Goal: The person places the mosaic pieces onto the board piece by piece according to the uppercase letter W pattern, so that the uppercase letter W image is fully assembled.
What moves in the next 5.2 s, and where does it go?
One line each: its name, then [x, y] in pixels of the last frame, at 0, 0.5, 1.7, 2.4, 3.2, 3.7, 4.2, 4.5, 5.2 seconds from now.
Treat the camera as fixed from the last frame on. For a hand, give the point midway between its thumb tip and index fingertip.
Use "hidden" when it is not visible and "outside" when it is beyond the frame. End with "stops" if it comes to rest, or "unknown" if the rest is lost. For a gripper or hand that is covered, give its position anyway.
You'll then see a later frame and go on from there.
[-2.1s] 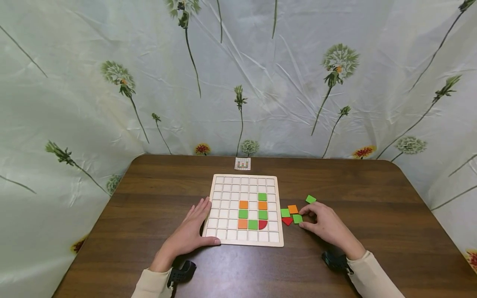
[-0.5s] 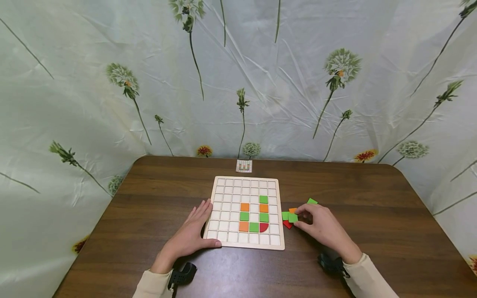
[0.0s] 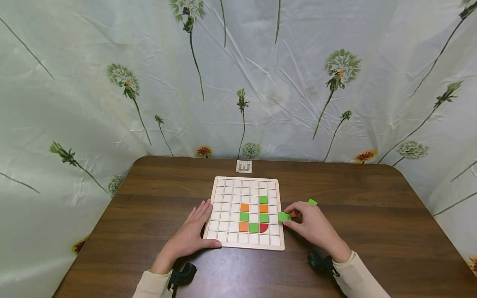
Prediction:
green square tile: [283, 217] [270, 219] [245, 221] [237, 224] [233, 226] stops
right hand: [283, 220] [271, 223] [244, 224] [237, 227] [235, 229] [237, 227] [258, 225] [271, 225] [285, 227]

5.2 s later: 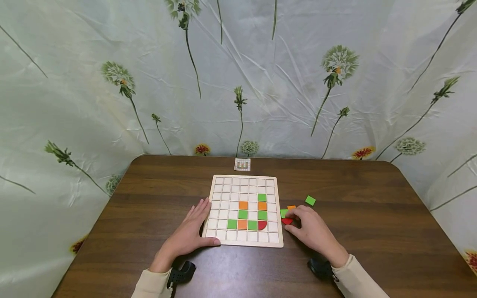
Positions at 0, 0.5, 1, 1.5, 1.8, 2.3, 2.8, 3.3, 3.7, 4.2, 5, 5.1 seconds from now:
red quarter-circle tile: [287, 221] [287, 221] [288, 222] [286, 221] [280, 220] [269, 219] [258, 219] [246, 220] [237, 219] [230, 221] [224, 224] [223, 224]
right hand: [284, 225] [285, 226] [287, 226] [284, 225] [278, 223] [268, 223] [256, 223] [244, 223] [235, 223] [227, 223] [221, 223] [221, 224]

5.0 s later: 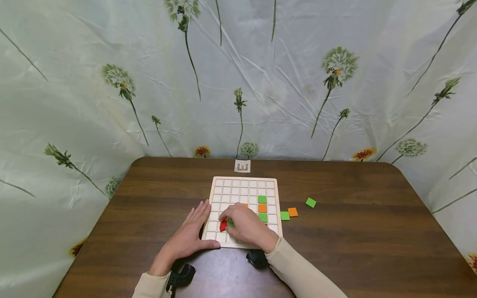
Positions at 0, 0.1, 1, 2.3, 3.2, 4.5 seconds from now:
right hand: [221, 225] [220, 226] [215, 229] [225, 222] [270, 212] [284, 218]

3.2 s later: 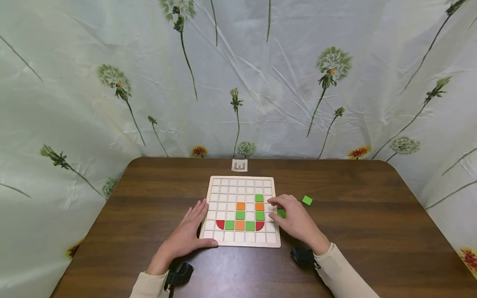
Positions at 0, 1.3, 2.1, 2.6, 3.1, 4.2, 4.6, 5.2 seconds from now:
green square tile: [281, 214] [282, 213] [275, 211] [263, 212] [248, 211] [228, 214] [225, 214] [221, 215]
right hand: [267, 211] [280, 216] [273, 214] [260, 214] [246, 215] [224, 216] [221, 216] [217, 217]

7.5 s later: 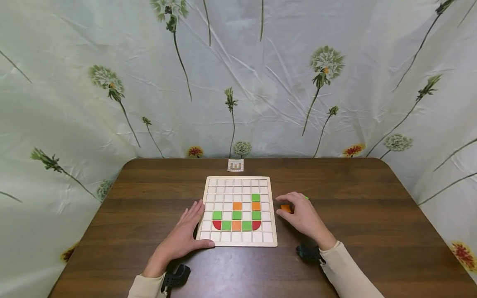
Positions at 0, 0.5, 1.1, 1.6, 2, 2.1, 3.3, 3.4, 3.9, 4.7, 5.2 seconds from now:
orange square tile: [285, 208] [286, 209] [285, 209] [286, 209] [283, 207] [282, 206] [251, 203] [248, 203] [237, 203] [225, 204] [221, 205]
right hand: [275, 208] [281, 209] [284, 210] [286, 210] [284, 209] [283, 208] [249, 206] [246, 206] [236, 205] [223, 206] [218, 206]

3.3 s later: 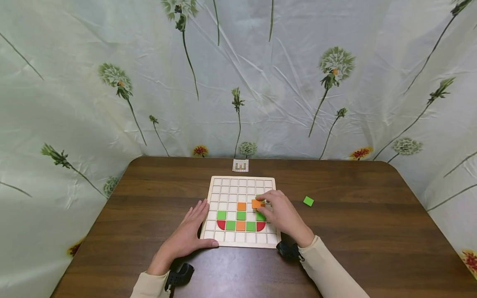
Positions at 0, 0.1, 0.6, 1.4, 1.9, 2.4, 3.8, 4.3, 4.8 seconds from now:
orange square tile: [256, 204] [253, 204] [243, 204] [230, 205] [225, 205] stops
right hand: [254, 206] [251, 206] [241, 206] [227, 206] [223, 206] [221, 206] [248, 202] [273, 203] [292, 200]

